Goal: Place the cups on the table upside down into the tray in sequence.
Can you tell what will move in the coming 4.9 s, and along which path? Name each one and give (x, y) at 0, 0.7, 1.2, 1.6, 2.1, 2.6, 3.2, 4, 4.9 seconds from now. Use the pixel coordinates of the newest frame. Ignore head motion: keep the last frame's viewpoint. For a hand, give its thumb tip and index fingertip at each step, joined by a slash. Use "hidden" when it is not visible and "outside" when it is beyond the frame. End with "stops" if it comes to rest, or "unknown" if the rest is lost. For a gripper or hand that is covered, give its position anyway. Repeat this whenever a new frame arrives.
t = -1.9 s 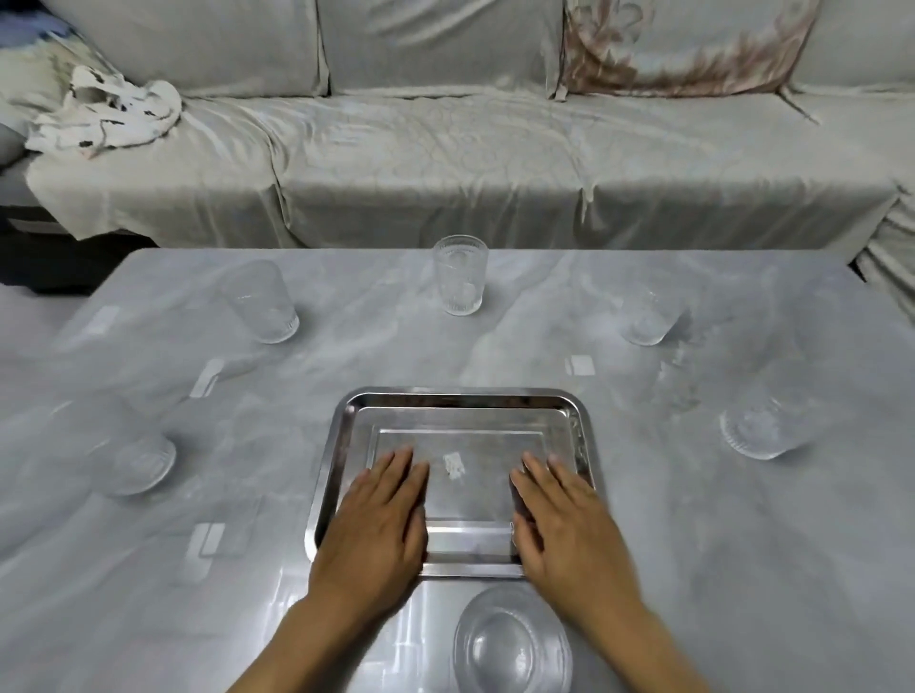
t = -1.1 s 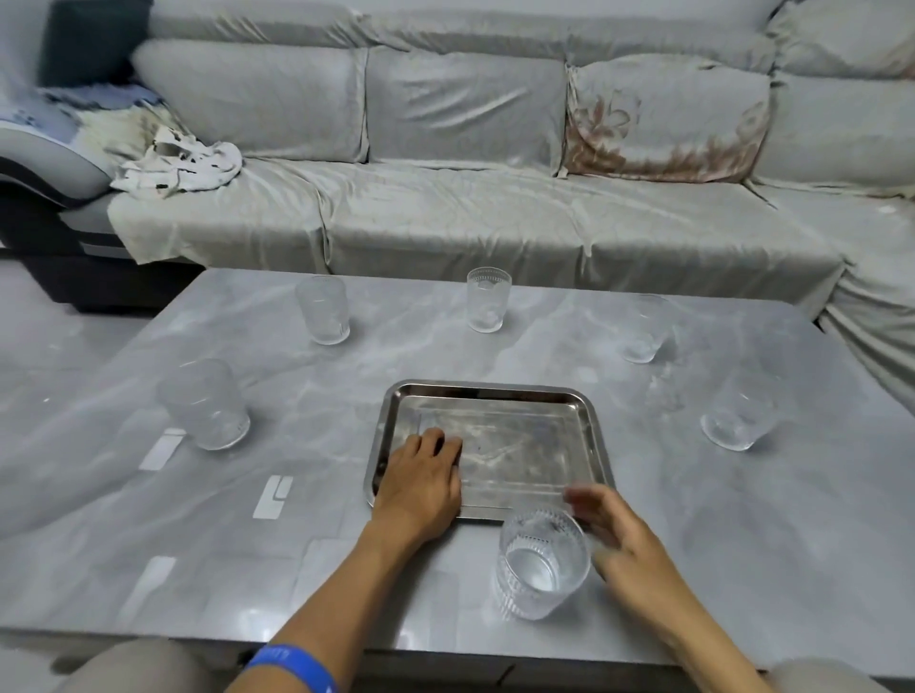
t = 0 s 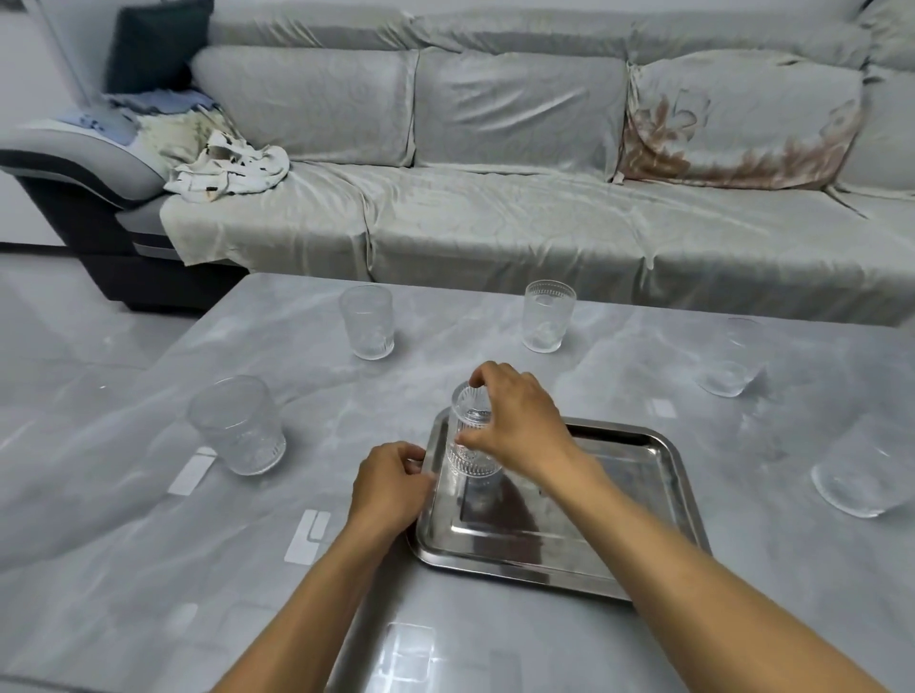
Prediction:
clear ribbed glass cup: (239, 426) (245, 419) (567, 404) (571, 438) (547, 436) stops
clear ribbed glass cup: (868, 469) (868, 469) (868, 469) (868, 469) (868, 469) (868, 469) (896, 473) (691, 401) (627, 440)
left hand: (430, 473)/(432, 461) (275, 403)/(202, 391) (564, 463)/(524, 371) (505, 477)/(475, 380) (494, 486)/(479, 403) (506, 447)/(450, 369) (546, 471)/(565, 425) (546, 471)/(570, 414) (585, 445)/(574, 404)
right hand: (457, 437)/(475, 388) (501, 466)/(505, 436) (583, 393)/(549, 396) (544, 453)/(588, 403) (521, 462)/(559, 408) (546, 468)/(594, 396) (840, 480)/outside (681, 403)/(725, 343) (652, 439)/(683, 381)

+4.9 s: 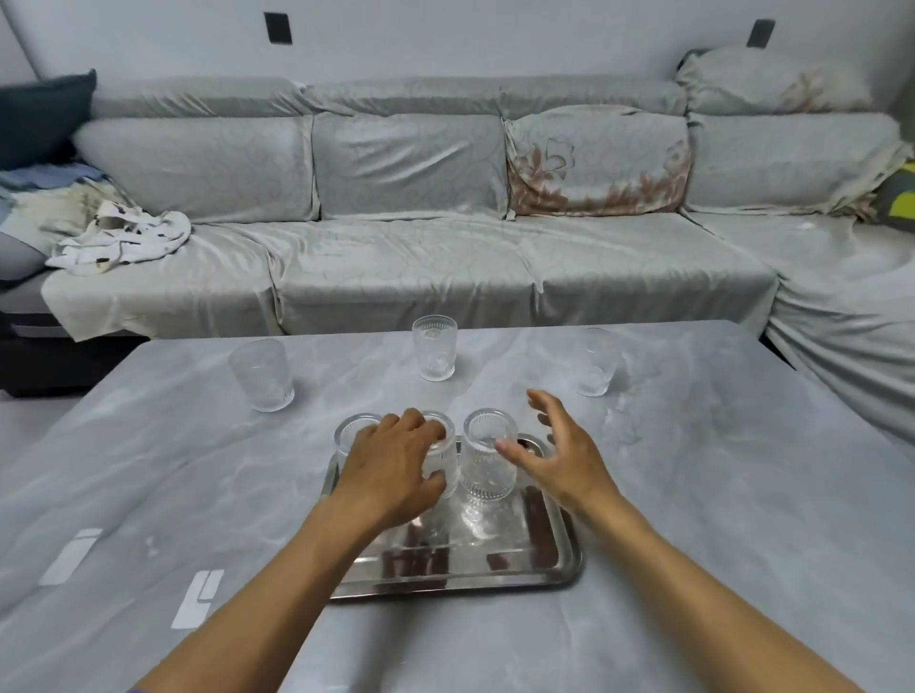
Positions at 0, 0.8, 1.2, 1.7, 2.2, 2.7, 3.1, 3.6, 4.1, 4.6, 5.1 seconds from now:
clear ribbed glass cup: (599, 363) (579, 372) (534, 317) (343, 459) (357, 523) stops
clear ribbed glass cup: (435, 347) (435, 347) (435, 347) (435, 347) (435, 347) (435, 347) (435, 347) (431, 347) (417, 303) (406, 393) (445, 462)
left hand: (448, 458)/(441, 424) (553, 368)/(531, 324) (522, 332)/(508, 330) (347, 467)/(316, 423) (369, 541)/(336, 478) (340, 488)/(323, 468) (359, 375)/(356, 367) (355, 377)/(354, 364) (390, 361)/(362, 313) (441, 444)/(401, 358) (352, 488)/(355, 445)
right hand: (501, 442)/(530, 389) (598, 354)/(598, 359) (569, 336)/(568, 334) (394, 423)/(394, 433) (408, 442)/(427, 467) (408, 444)/(413, 444) (430, 376)/(435, 359) (438, 363)/(444, 342) (435, 319)/(451, 310) (465, 393)/(455, 407) (418, 474)/(446, 417)

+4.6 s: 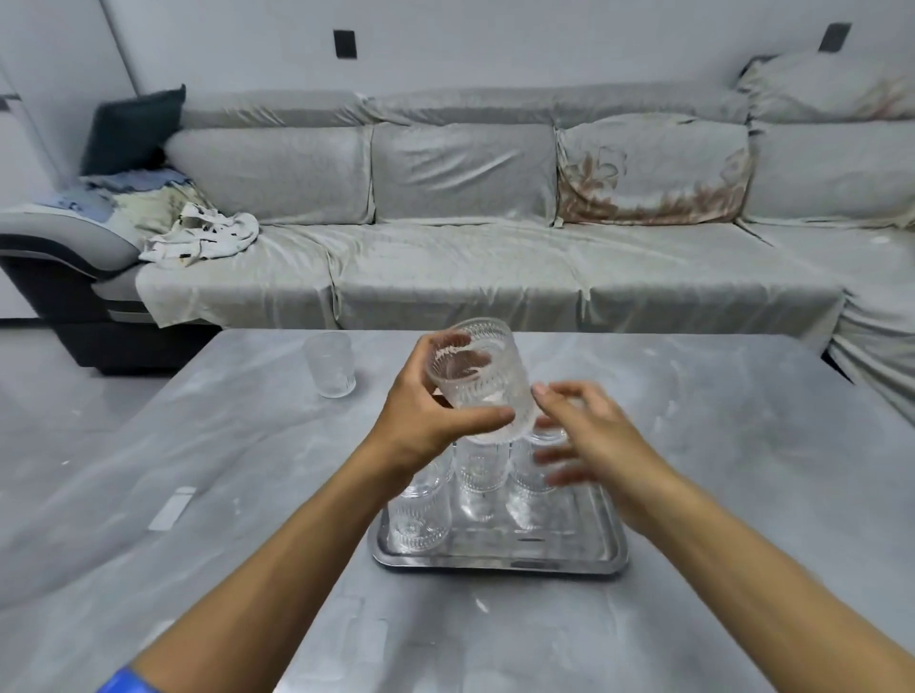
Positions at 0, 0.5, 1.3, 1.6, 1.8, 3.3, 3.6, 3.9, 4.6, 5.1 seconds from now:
clear ribbed glass cup: (482, 380) (511, 446) (474, 505) (476, 503) (475, 503) (483, 498) stops
clear ribbed glass cup: (330, 364) (330, 364) (330, 364) (330, 364) (330, 364) (556, 342) (574, 444) (556, 497) (550, 503) (544, 513)
left hand: (512, 427)/(477, 350) (423, 464)/(427, 426) (431, 498)/(437, 461) (427, 504)/(429, 463) (432, 499)/(433, 449) (523, 386)/(528, 365) (478, 479)/(475, 443) (480, 509)/(474, 460) (434, 446)/(425, 419) (488, 466)/(468, 404)
right hand: (533, 384)/(520, 398) (486, 454)/(512, 406) (460, 520)/(474, 466) (464, 518)/(476, 466) (456, 513)/(476, 459) (590, 318)/(561, 340) (565, 440)/(592, 409) (536, 501)/(561, 459) (560, 454)/(577, 437) (491, 450)/(511, 403)

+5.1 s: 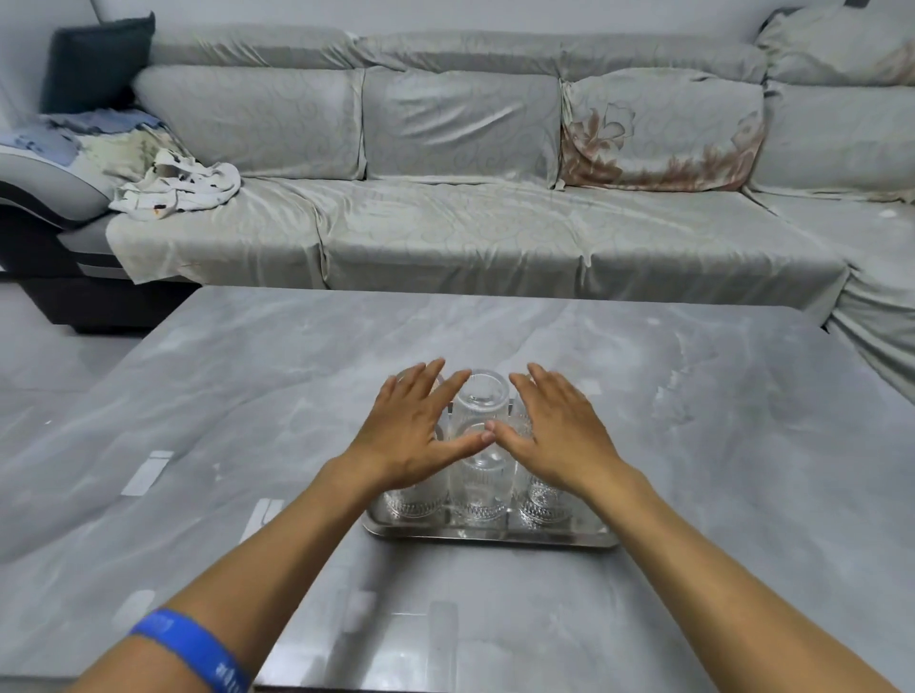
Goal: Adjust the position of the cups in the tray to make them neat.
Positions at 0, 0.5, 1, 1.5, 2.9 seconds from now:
stainless steel tray: (490, 477) (490, 477) (490, 477) (490, 477) (495, 444)
clear ribbed glass cup: (415, 483) (415, 483) (414, 467) (418, 455) (418, 455)
clear ribbed glass cup: (546, 486) (546, 486) (552, 472) (552, 459) (552, 459)
left hand: (488, 435)/(467, 369) (478, 426)/(467, 376) (405, 482)/(403, 378) (375, 462)/(369, 403) (421, 478)/(408, 435)
right hand: (491, 418)/(513, 368) (504, 405)/(509, 375) (567, 510)/(561, 396) (590, 492)/(587, 423) (552, 473)/(567, 440)

